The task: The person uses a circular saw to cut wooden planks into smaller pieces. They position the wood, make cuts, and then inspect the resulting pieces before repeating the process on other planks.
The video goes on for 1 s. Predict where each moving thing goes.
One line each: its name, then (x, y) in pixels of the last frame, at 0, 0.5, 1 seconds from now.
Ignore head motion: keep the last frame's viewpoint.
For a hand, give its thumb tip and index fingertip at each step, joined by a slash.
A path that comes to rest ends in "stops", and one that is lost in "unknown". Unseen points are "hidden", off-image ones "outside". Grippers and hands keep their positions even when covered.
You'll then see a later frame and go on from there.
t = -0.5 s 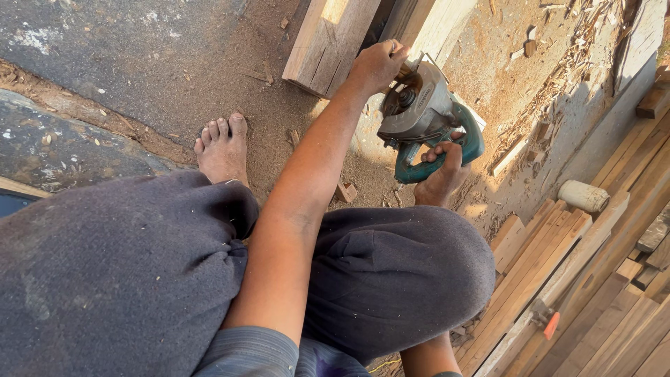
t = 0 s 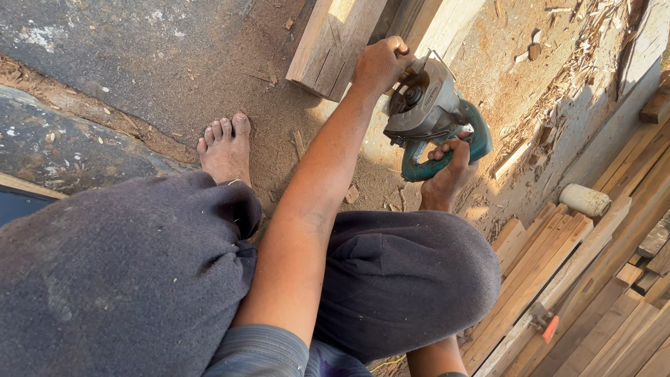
right hand: (455, 142)/(461, 135) (458, 138)/(463, 132) (463, 130)/(468, 124)

